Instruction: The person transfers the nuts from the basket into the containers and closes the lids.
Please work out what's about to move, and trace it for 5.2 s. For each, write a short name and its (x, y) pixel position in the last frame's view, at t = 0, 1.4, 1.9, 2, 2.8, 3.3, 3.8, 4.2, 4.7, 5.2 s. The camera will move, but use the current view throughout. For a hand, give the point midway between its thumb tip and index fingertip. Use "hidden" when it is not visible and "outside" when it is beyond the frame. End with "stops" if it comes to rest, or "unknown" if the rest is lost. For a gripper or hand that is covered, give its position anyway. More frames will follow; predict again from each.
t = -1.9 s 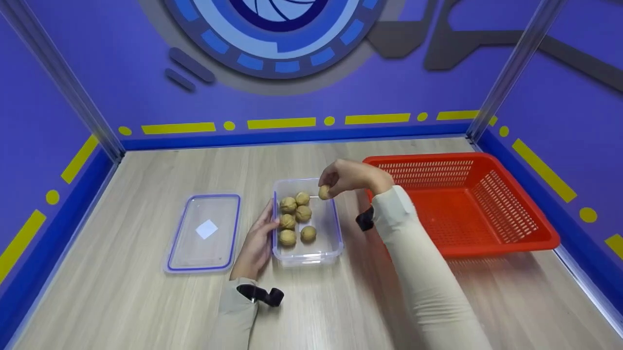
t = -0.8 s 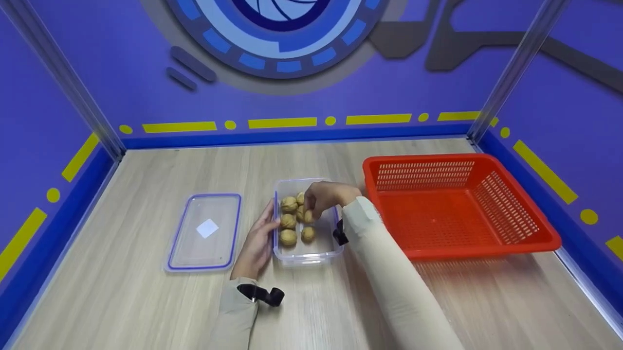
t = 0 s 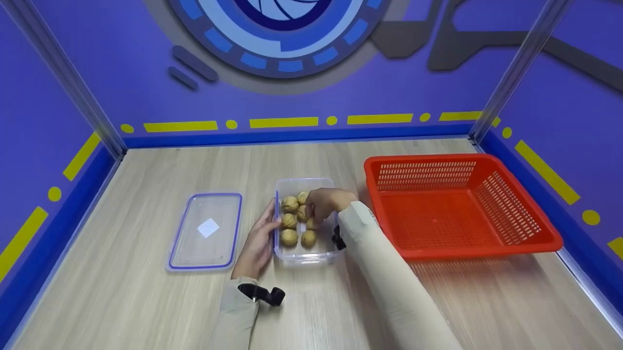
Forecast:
clear plastic lid with blue rim: (205, 231) (205, 231) (205, 231) (205, 231) (205, 231) (205, 231) (201, 232) (200, 226) (204, 221) (229, 218)
left hand: (282, 213) (258, 203) (207, 195) (198, 195) (169, 212) (175, 223) (177, 223) (172, 216) (175, 210) (200, 209)
right hand: (316, 226) (304, 199) (299, 171) (299, 169) (255, 209) (241, 224) (236, 232) (239, 225) (248, 216) (271, 210)

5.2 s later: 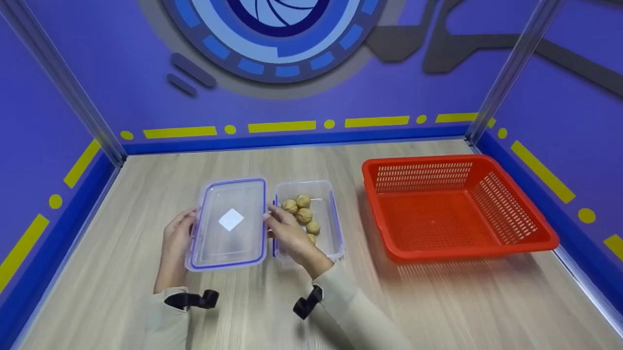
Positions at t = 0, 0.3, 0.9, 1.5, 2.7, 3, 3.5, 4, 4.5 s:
clear plastic lid with blue rim: (229, 223) (245, 221) (285, 215) (304, 210) (307, 181) (308, 184) (306, 196) (305, 209) (306, 213)
left hand: (200, 214) (217, 212) (256, 206) (275, 205) (274, 192) (272, 191) (271, 193) (273, 200) (276, 204)
right hand: (271, 214) (284, 211) (321, 206) (338, 202) (347, 188) (344, 194) (346, 197) (342, 197) (340, 201)

